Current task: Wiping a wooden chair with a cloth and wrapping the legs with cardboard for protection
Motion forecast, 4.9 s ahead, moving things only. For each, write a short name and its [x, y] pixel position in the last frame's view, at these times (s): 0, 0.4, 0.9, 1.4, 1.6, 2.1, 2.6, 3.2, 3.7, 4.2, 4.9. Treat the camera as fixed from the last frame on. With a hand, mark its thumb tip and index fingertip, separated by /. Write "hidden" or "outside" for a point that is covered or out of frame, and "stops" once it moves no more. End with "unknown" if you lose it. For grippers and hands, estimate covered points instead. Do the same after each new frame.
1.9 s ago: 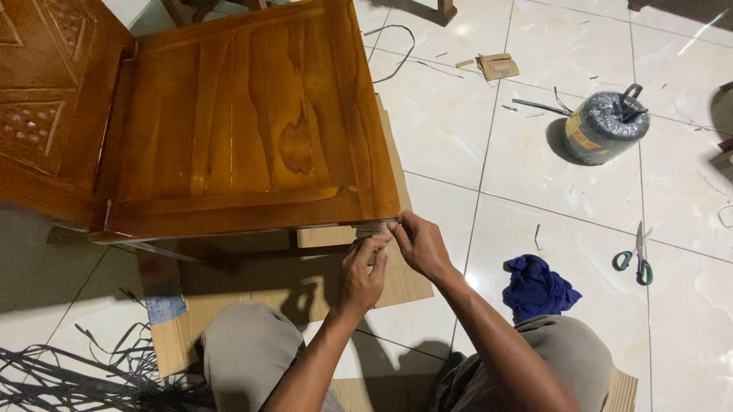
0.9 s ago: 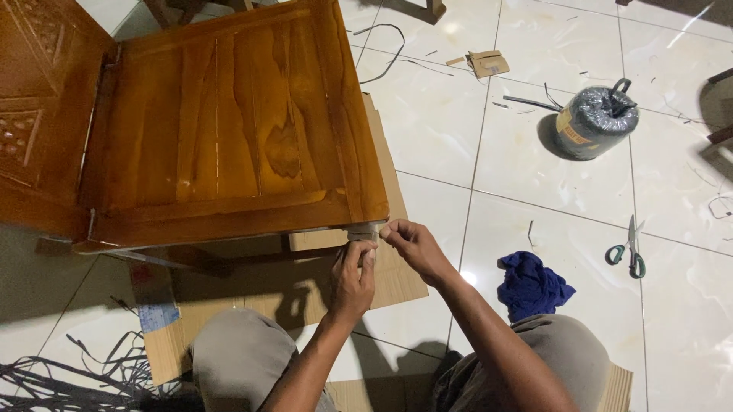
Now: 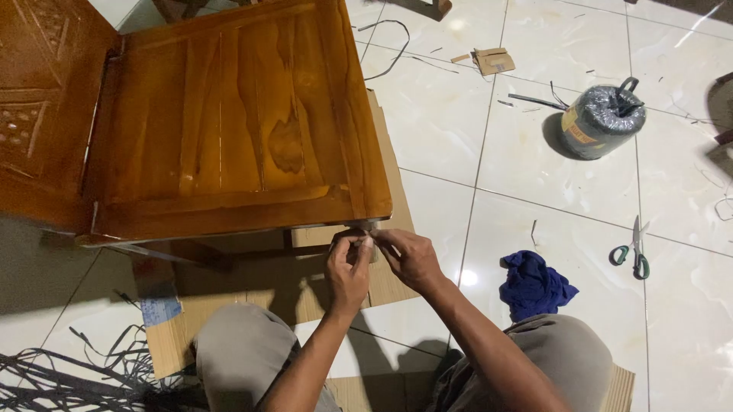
right hand: [380, 242]/[375, 238] [377, 236]/[374, 233] [383, 238]/[377, 236] [385, 232]/[394, 229] [384, 233]/[394, 233] [384, 235]/[385, 233] [383, 237]/[380, 232] [383, 237]/[381, 234] [383, 237]/[380, 235] [383, 235]/[382, 234] [391, 229]/[391, 231]

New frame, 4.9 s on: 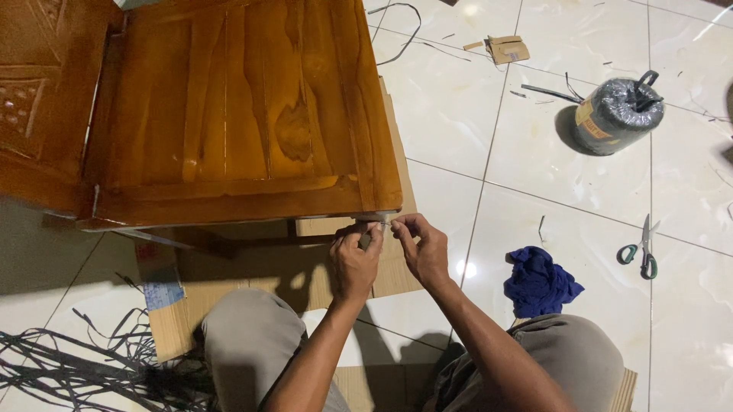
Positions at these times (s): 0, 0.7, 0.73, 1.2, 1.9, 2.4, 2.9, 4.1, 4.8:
thin black tie strip: [385, 223] [383, 223] [383, 223] [386, 229] [386, 231] [385, 234] [381, 234] [362, 227] [362, 227]
left hand: [371, 232]/[370, 233] [370, 229]/[367, 238] [369, 231]/[368, 238] [389, 228]/[384, 234] [393, 223]/[388, 228] [395, 221]/[389, 227] [386, 231]/[386, 232] [321, 300]/[318, 292] [250, 390]/[240, 380]
right hand: [395, 223]/[394, 225] [399, 222]/[400, 228] [399, 224]/[399, 229] [397, 236]/[397, 239] [396, 238]/[394, 244] [392, 245]/[391, 251] [385, 254]/[390, 258] [367, 304]/[371, 303] [295, 357]/[298, 351]

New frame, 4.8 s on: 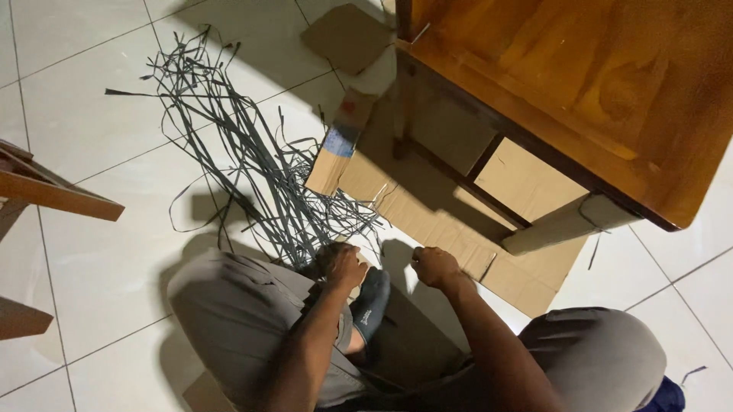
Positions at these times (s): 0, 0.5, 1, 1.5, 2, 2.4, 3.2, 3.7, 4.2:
thin black tie strip: hidden [351, 226] [417, 219] [482, 229] [524, 246] [553, 257] [570, 248] [575, 217] [546, 224]
left hand: [365, 263]/[358, 251] [354, 228]/[344, 217] [413, 211]/[409, 200] [481, 227]/[476, 218] [506, 218]/[505, 216] [553, 260]/[550, 266] [534, 229]/[514, 200] [507, 227]/[508, 223] [520, 228]/[519, 224]
right hand: [416, 264]/[417, 263] [422, 269]/[423, 267] [442, 233]/[436, 235] [486, 230]/[479, 241] [541, 262]/[533, 271] [579, 261]/[574, 257] [581, 257]/[574, 255] [561, 215]/[577, 216] [552, 212]/[571, 219]

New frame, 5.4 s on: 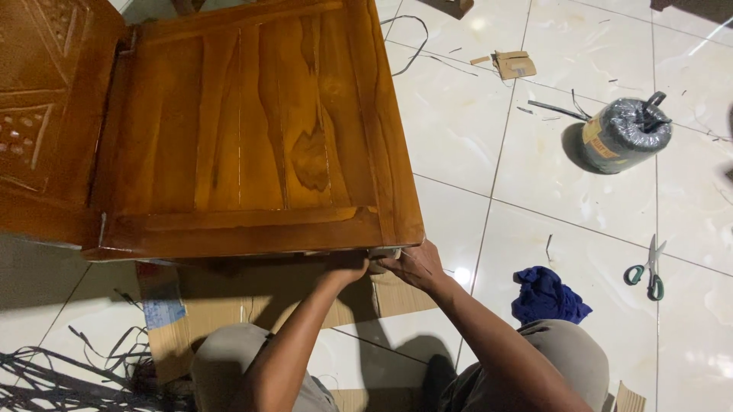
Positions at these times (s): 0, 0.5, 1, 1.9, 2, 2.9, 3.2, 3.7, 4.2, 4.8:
thin black tie strip: [387, 257] [388, 254] [385, 256] [392, 259] [392, 257] [393, 249] [392, 250] [392, 248] [399, 248] [396, 254]
left hand: [331, 256]/[348, 249] [323, 237]/[340, 234] [302, 251]/[316, 249] [358, 224]/[355, 227] [362, 226]/[357, 228] [365, 251]/[369, 229] [378, 254]/[366, 228] [379, 254]/[369, 228] [361, 253]/[364, 229] [372, 235]/[356, 232]
right hand: [379, 257]/[394, 248] [374, 257]/[385, 234] [376, 259]/[384, 230] [378, 264]/[387, 238] [381, 261]/[387, 239] [382, 258]/[384, 230] [381, 259]/[386, 234] [382, 258]/[385, 232] [386, 261]/[386, 242] [379, 260]/[394, 255]

